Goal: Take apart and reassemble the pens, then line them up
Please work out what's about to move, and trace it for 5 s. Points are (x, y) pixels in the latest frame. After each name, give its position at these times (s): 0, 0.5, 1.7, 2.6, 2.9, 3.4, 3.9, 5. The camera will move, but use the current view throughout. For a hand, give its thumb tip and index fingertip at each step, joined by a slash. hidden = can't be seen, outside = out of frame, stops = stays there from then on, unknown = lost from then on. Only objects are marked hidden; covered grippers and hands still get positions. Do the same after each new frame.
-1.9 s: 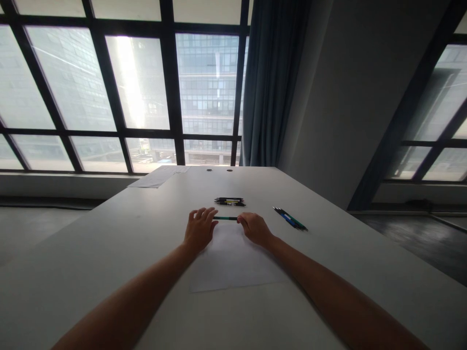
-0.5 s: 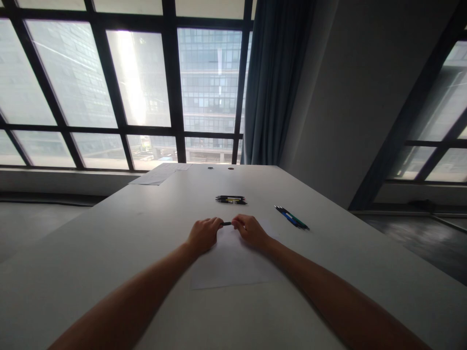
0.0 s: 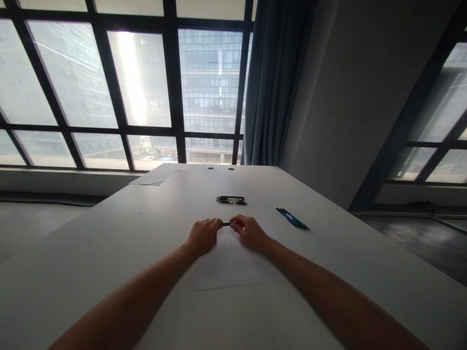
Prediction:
right hand: (231, 226)/(229, 223) (242, 222)/(237, 220) (231, 225)/(229, 226) (227, 227)/(225, 229) (226, 227)/(226, 234) (227, 225)/(228, 235) (227, 226)/(226, 230) (238, 227)/(231, 228)

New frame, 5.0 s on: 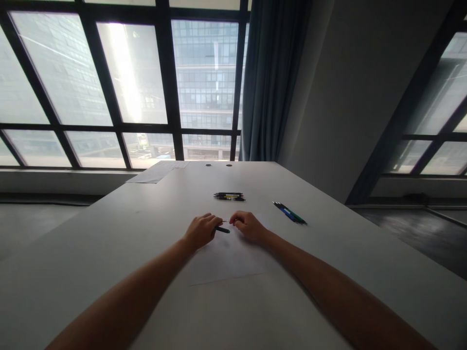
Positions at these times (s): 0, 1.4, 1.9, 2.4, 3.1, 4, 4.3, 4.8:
right hand: (236, 223)/(229, 224) (233, 216)/(232, 218) (230, 225)/(229, 227) (229, 227)/(230, 229) (228, 229)/(230, 231) (229, 226)/(229, 228) stops

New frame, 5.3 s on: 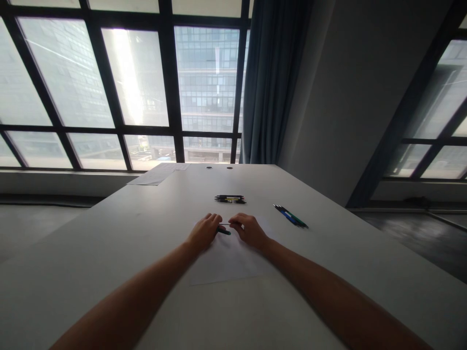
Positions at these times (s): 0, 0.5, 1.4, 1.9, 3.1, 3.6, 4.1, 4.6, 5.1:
green pen: (220, 229) (222, 233) (205, 217) (218, 222) (217, 217) (218, 220) (220, 223) stops
thin pen refill: (225, 224) (228, 226) (233, 216) hidden hidden hidden hidden hidden hidden
left hand: (223, 227)/(222, 225) (223, 229)/(222, 232) (210, 215)/(208, 217) (220, 223)/(219, 223) (218, 219)/(217, 219) (220, 221)/(219, 222) (222, 224)/(221, 225) stops
right hand: (230, 224)/(227, 224) (227, 229)/(224, 229) (240, 217)/(238, 216) (233, 220)/(230, 222) (234, 213)/(235, 212) (233, 216)/(233, 215) (232, 220)/(232, 223) (232, 224)/(233, 224) (232, 224)/(232, 223)

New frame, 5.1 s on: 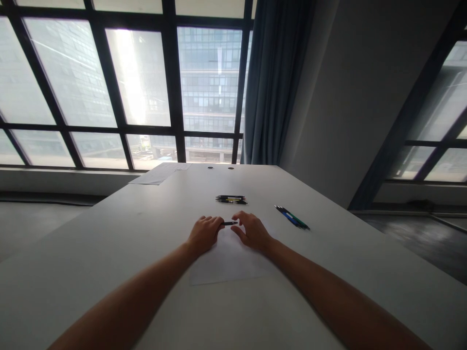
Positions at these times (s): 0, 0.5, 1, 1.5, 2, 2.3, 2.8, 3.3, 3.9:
green pen: (223, 224) (223, 225) (226, 222) (228, 221) (247, 223) (247, 223) (246, 223) (252, 211) (255, 220)
right hand: (233, 225)/(233, 223) (233, 224)/(234, 225) (238, 218)/(241, 228) (236, 225)/(221, 217) (228, 234)/(240, 234) (227, 237)/(239, 235) (225, 239)/(237, 234) (245, 205)/(243, 214) (238, 228)/(240, 228)

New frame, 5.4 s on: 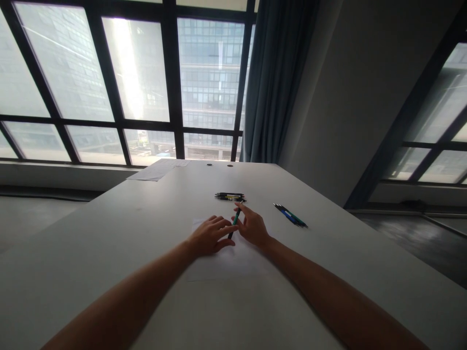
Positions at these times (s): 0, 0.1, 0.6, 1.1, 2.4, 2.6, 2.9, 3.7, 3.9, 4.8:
green pen: (235, 222) (235, 222) (249, 217) (301, 206) (293, 217) stops
black pen: (231, 199) (231, 199) (231, 199) (231, 199) (231, 199) (231, 199) (231, 200) (218, 209) (213, 206) (227, 217)
left hand: (235, 243)/(240, 230) (235, 245)/(239, 232) (225, 230)/(238, 225) (223, 231)/(228, 231) (222, 231)/(228, 230) (222, 229)/(228, 229) (222, 228)/(228, 227) (219, 211)/(218, 213) (214, 209)/(214, 208) (220, 216)/(219, 215)
right hand: (234, 217)/(235, 203) (234, 217)/(234, 203) (249, 205)/(244, 198) (299, 210)/(295, 203) (257, 203)/(256, 199) (243, 203)/(244, 197) (243, 203)/(245, 204) (227, 222)/(227, 224) (234, 220)/(235, 218) (240, 213)/(238, 219)

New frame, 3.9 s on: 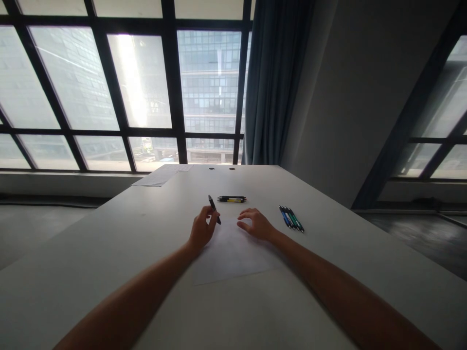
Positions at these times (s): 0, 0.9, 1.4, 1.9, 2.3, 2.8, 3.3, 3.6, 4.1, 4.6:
black pen: (215, 210) (229, 220) (229, 220) (224, 224) (224, 223) (225, 223) (225, 225) (225, 226) (223, 225) (219, 221)
left hand: (216, 213)/(216, 212) (222, 220)/(222, 219) (225, 223)/(224, 219) (227, 227)/(225, 223) (226, 225)/(224, 223) (226, 225)/(223, 224) (227, 226)/(224, 225) (232, 236)/(226, 226) (226, 226)/(223, 227) (225, 225)/(221, 220)
right hand: (237, 223)/(238, 221) (242, 216)/(241, 222) (243, 213)/(244, 225) (236, 220)/(235, 229) (235, 222)/(235, 223) (238, 219)/(237, 227) (237, 222)/(236, 226) (239, 225)/(238, 224) (244, 223)/(242, 222) (242, 221)/(241, 219)

